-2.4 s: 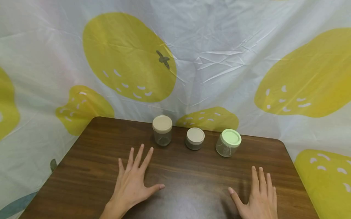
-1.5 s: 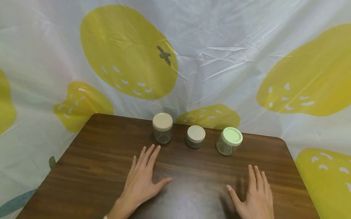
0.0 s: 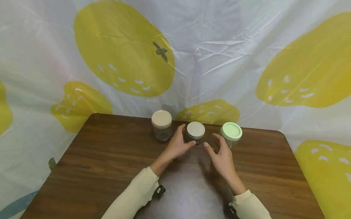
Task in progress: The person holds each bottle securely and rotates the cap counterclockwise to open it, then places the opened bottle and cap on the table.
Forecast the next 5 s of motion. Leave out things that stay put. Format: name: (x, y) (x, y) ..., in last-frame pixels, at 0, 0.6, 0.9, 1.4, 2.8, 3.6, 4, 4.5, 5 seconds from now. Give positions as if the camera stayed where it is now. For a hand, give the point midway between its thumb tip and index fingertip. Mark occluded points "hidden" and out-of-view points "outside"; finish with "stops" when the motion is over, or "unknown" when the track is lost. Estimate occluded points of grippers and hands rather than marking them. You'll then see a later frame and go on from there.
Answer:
short clear glass jar: (194, 137) (195, 137) (195, 136) (195, 136) (199, 162) (197, 189) (196, 190) (194, 185) (194, 183)
off-white screw lid: (195, 129) (196, 129) (196, 129) (196, 129) (207, 156) (206, 184) (204, 185) (200, 181) (200, 179)
left hand: (191, 131) (197, 130) (195, 130) (195, 130) (206, 153) (203, 179) (202, 179) (200, 177) (199, 175)
right hand: (209, 137) (202, 126) (198, 128) (197, 129) (203, 154) (201, 179) (201, 179) (203, 171) (200, 174)

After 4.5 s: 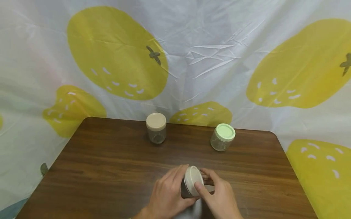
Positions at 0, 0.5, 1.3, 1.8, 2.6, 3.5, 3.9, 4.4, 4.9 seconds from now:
right hand: (197, 172) (194, 174) (194, 179) (194, 174) (196, 176) (192, 173) (192, 174) (195, 166) (199, 174)

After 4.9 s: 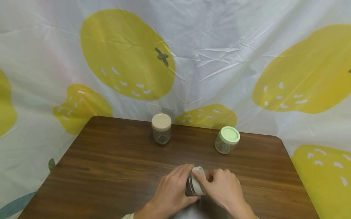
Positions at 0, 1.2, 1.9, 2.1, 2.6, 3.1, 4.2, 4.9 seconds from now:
short clear glass jar: (191, 184) (190, 178) (190, 170) (189, 168) (189, 156) (190, 147) (191, 137) (193, 136)
off-white screw lid: (199, 181) (201, 176) (206, 170) (205, 170) (205, 167) (206, 161) (199, 154) (197, 154)
left hand: (197, 177) (195, 173) (194, 169) (193, 165) (193, 154) (193, 145) (193, 135) (195, 134)
right hand: (203, 175) (201, 172) (206, 168) (205, 167) (205, 163) (205, 158) (201, 153) (199, 152)

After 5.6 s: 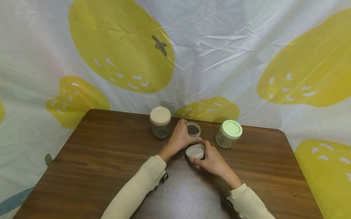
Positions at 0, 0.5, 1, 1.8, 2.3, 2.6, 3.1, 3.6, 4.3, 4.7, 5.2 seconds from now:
left hand: (195, 129) (194, 129) (195, 129) (209, 125) (224, 129) (225, 126) (226, 131) (224, 132) (228, 134) stops
right hand: (197, 147) (196, 150) (196, 152) (217, 151) (241, 143) (248, 136) (243, 128) (232, 129) (230, 128) (231, 129) (233, 132)

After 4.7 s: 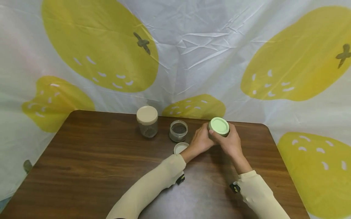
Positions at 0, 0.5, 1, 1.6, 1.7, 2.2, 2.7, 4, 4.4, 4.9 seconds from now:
medium clear glass jar: (214, 134) (212, 135) (204, 150) (189, 170) (186, 172) (185, 174) (185, 171) (187, 170) stops
light green screw lid: (219, 126) (221, 130) (216, 147) (200, 167) (198, 169) (197, 172) (197, 169) (199, 170) (198, 168) (198, 167)
left hand: (215, 131) (214, 133) (207, 147) (193, 167) (191, 169) (189, 170) (189, 167) stops
right hand: (218, 125) (219, 129) (212, 146) (198, 164) (196, 166) (195, 169) (202, 162) (199, 166) (198, 165) (197, 164)

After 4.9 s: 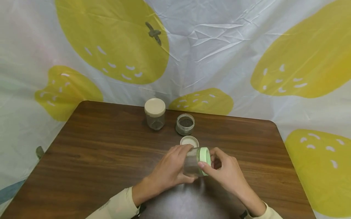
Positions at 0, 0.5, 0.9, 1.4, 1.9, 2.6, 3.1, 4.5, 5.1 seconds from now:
right hand: (203, 158) (203, 158) (203, 159) (206, 151) (211, 158) (202, 154) (203, 156) stops

